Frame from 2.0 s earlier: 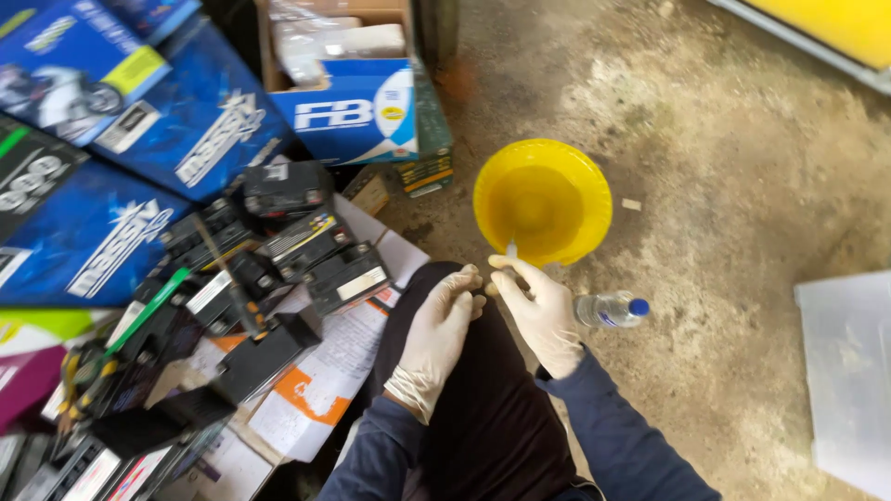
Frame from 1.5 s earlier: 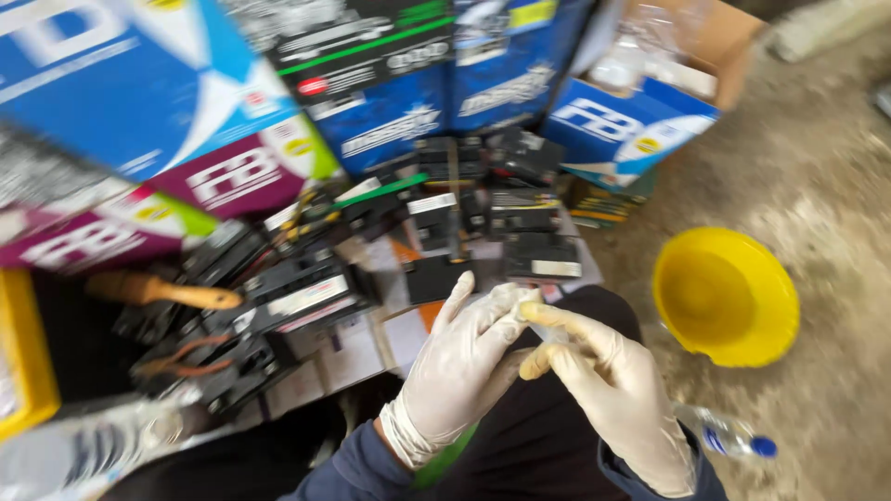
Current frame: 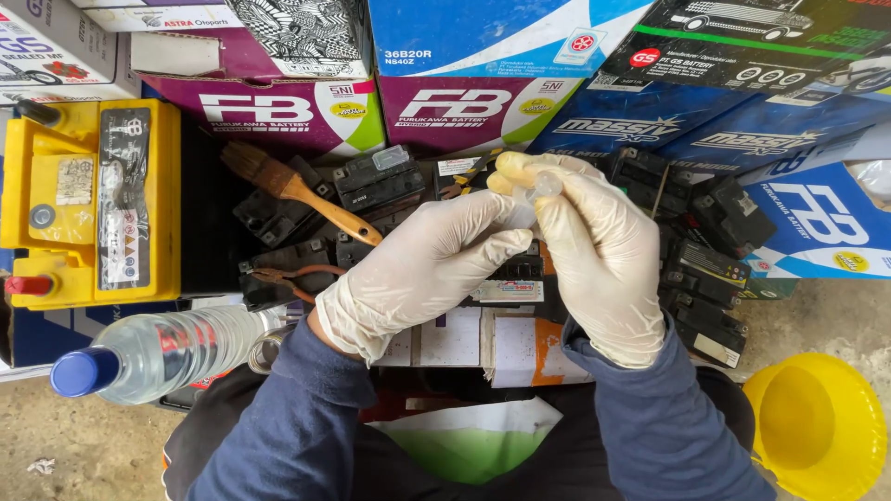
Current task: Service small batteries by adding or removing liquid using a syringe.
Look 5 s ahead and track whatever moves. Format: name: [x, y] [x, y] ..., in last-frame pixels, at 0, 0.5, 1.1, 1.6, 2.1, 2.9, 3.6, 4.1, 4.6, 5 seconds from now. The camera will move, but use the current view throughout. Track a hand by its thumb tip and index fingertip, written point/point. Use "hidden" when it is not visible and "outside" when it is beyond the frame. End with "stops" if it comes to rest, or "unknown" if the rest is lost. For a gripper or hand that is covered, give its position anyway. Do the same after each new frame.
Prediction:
clear plastic syringe: [525, 209] [511, 224] [499, 242] [500, 252] [499, 250] [494, 220] [497, 217] [505, 217] [514, 219] [501, 203]
left hand: [524, 240]/[535, 237] [514, 256]/[528, 243] [505, 273]/[525, 247] [509, 280]/[531, 250] [509, 278]/[531, 243] [505, 244]/[512, 230] [503, 248]/[512, 235] [506, 247]/[515, 241] [514, 257]/[526, 237] [512, 249]/[531, 226]
right hand: [546, 187]/[517, 166] [517, 212]/[493, 192] [505, 236]/[485, 224] [508, 247]/[482, 233] [505, 244]/[479, 229] [502, 189]/[481, 176] [512, 177]/[493, 164] [526, 165]/[504, 159] [554, 131]/[524, 138] [576, 229]/[611, 139]

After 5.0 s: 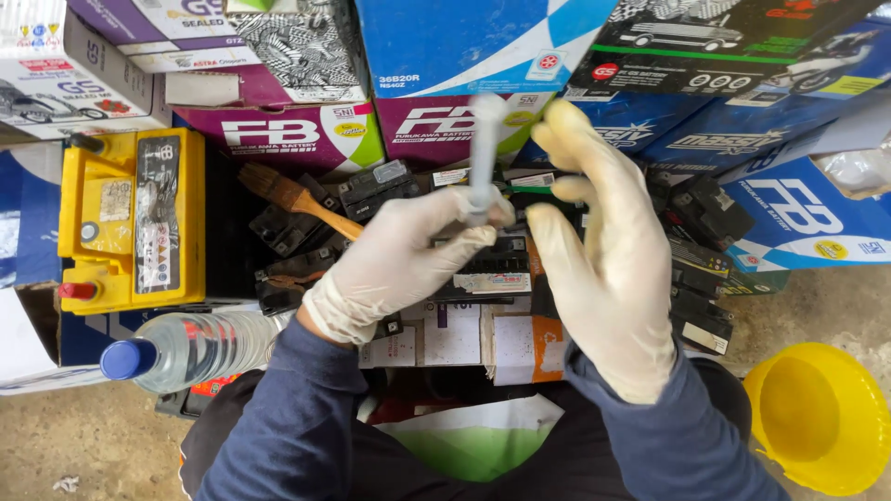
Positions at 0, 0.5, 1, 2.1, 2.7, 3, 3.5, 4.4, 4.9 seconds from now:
clear plastic syringe: [479, 195] [727, 430] outside [805, 447] [851, 463] outside [668, 377] [497, 211] [501, 214]
left hand: [491, 235]/[507, 215] [719, 394]/[738, 365] [826, 460]/[856, 438] [797, 433]/[772, 426] [778, 442]/[777, 434] [792, 468]/[811, 463] [637, 380]/[663, 348] [493, 241]/[518, 208] [495, 246]/[513, 221]
right hand: [540, 209]/[563, 129] outside/[744, 372] outside/[884, 478] [770, 446]/[801, 428] [825, 455]/[831, 442] [865, 464]/[881, 438] [684, 394]/[656, 333] [509, 188]/[487, 176] [513, 198]/[489, 186]

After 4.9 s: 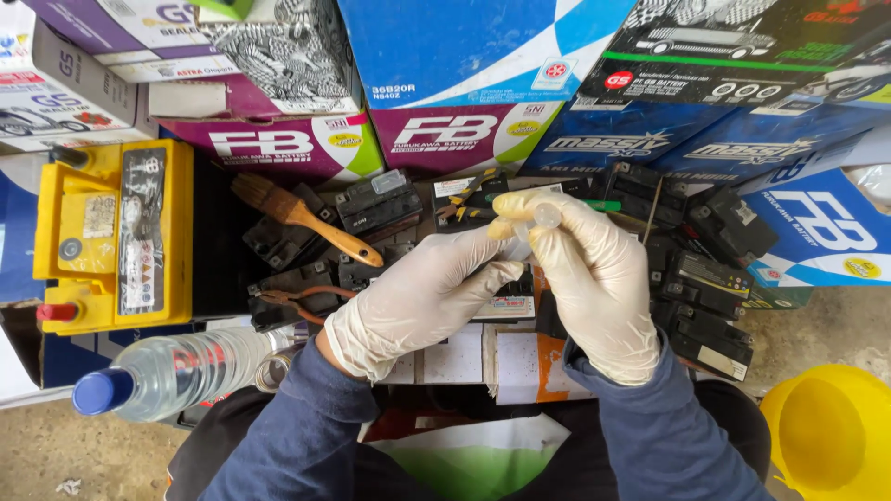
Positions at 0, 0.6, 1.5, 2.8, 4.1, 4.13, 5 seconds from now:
clear plastic syringe: [525, 238] [522, 244] [511, 252] [501, 245] [516, 252] [517, 252] [736, 429]
left hand: [517, 272]/[536, 243] [515, 274]/[529, 259] [508, 282]/[530, 263] [511, 275]/[509, 261] [515, 281]/[530, 262] [514, 282]/[530, 262] [717, 397]/[750, 370]
right hand: [539, 223]/[511, 207] [537, 227]/[509, 211] [519, 237]/[493, 223] [507, 233]/[490, 213] [547, 180]/[527, 164] [543, 181]/[524, 164] outside/[744, 364]

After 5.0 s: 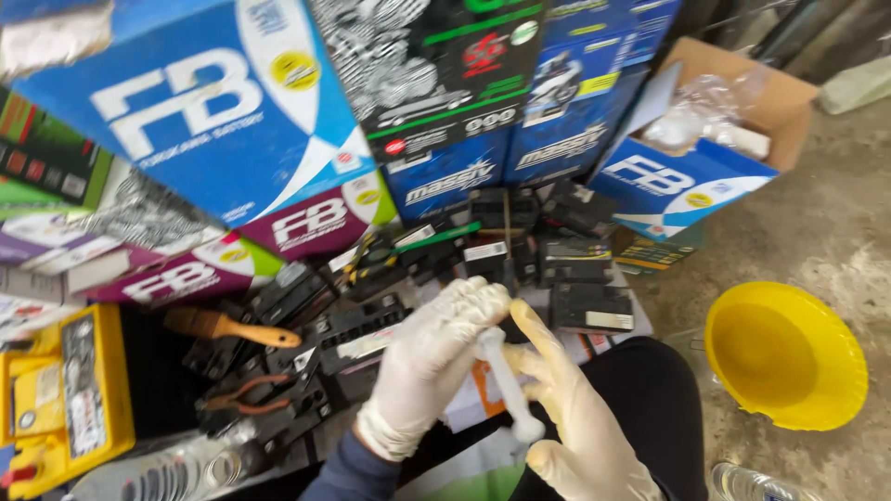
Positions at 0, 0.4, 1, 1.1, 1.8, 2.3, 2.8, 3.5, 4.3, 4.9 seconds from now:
clear plastic syringe: [494, 355] [743, 420] [758, 417] [752, 414] [743, 401] [712, 377] [477, 349] [308, 289] [295, 302] [292, 316]
left hand: [492, 337]/[501, 308] [725, 380]/[751, 362] [758, 427]/[752, 413] [757, 420]/[747, 410] [738, 415]/[719, 410] [696, 399]/[689, 400] [360, 346]/[373, 336] [251, 274]/[267, 261] [260, 279]/[279, 266] [270, 289]/[287, 282]
right hand: [552, 454]/[522, 306] [810, 482]/[724, 365] [685, 451]/[755, 399] [680, 452]/[745, 395] [703, 408]/[718, 403] [687, 411]/[699, 375] [502, 341]/[494, 290] [319, 262]/[309, 252] [300, 284]/[288, 270] [296, 303]/[284, 290]

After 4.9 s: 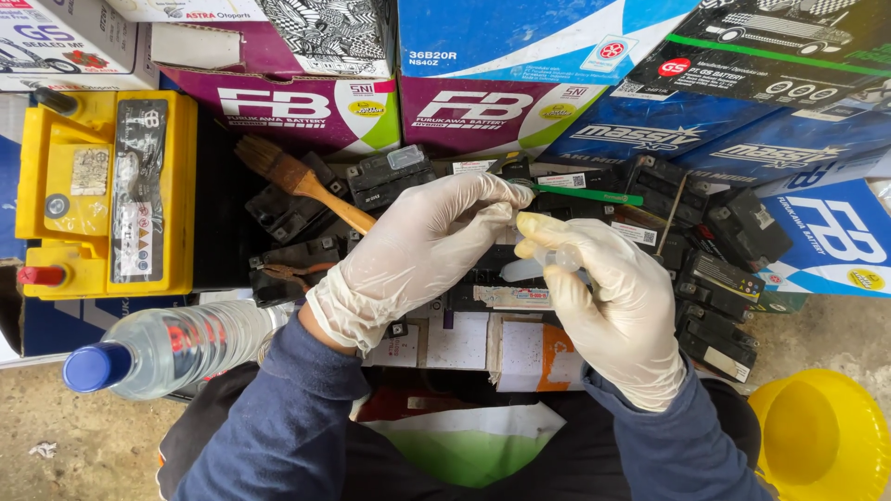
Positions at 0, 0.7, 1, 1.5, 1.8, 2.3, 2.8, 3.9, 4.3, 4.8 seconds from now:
clear plastic syringe: [536, 266] [542, 282] [544, 285] [536, 255] [524, 243] [520, 239] [520, 236] [525, 230] [532, 228] [522, 229]
left hand: [505, 210]/[524, 209] [509, 222]/[529, 225] [507, 228]/[523, 231] [501, 235]/[523, 238] [500, 260]/[498, 272] [522, 272]/[532, 256] [536, 263]/[541, 250] [532, 260]/[541, 250] [539, 261]/[550, 245] [535, 257]/[540, 257]
right hand: [553, 253]/[532, 224] [566, 275]/[545, 250] [566, 282]/[552, 254] [561, 237]/[541, 201] [539, 223]/[511, 176] [530, 226]/[504, 196] [524, 228]/[503, 198] [539, 210]/[517, 189] [545, 206]/[521, 190] [527, 222]/[511, 199]

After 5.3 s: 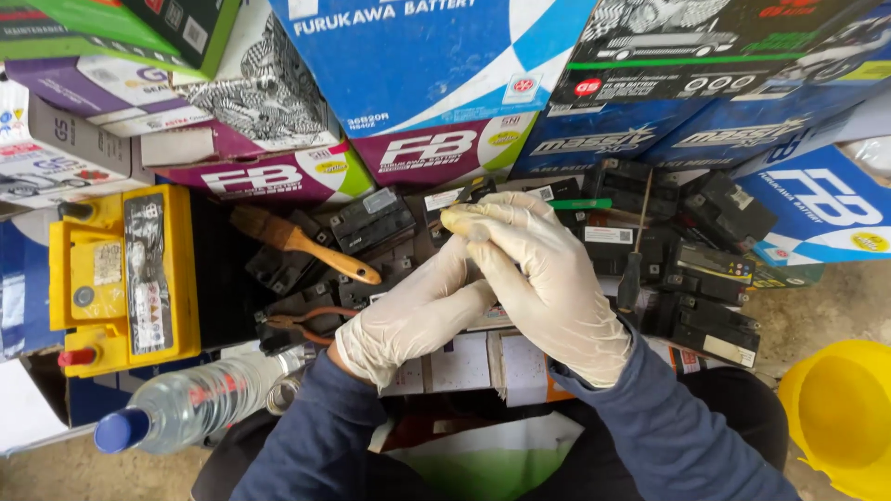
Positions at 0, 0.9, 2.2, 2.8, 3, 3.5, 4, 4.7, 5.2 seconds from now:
clear plastic syringe: [473, 257] [476, 265] [468, 269] [464, 275] [466, 263] [475, 258] [467, 261] outside outside
left hand: [493, 283]/[522, 216] [479, 273]/[488, 284] [462, 247]/[501, 214] [459, 253]/[494, 209] [456, 258]/[503, 244] [461, 260]/[502, 267] [450, 277]/[504, 275] outside outside
right hand: [476, 241]/[449, 222] [471, 239]/[451, 227] [473, 232]/[451, 219] [461, 232]/[449, 217] [466, 212]/[447, 206] [475, 194]/[454, 188] [535, 288]/[544, 211] outside/[881, 442] outside

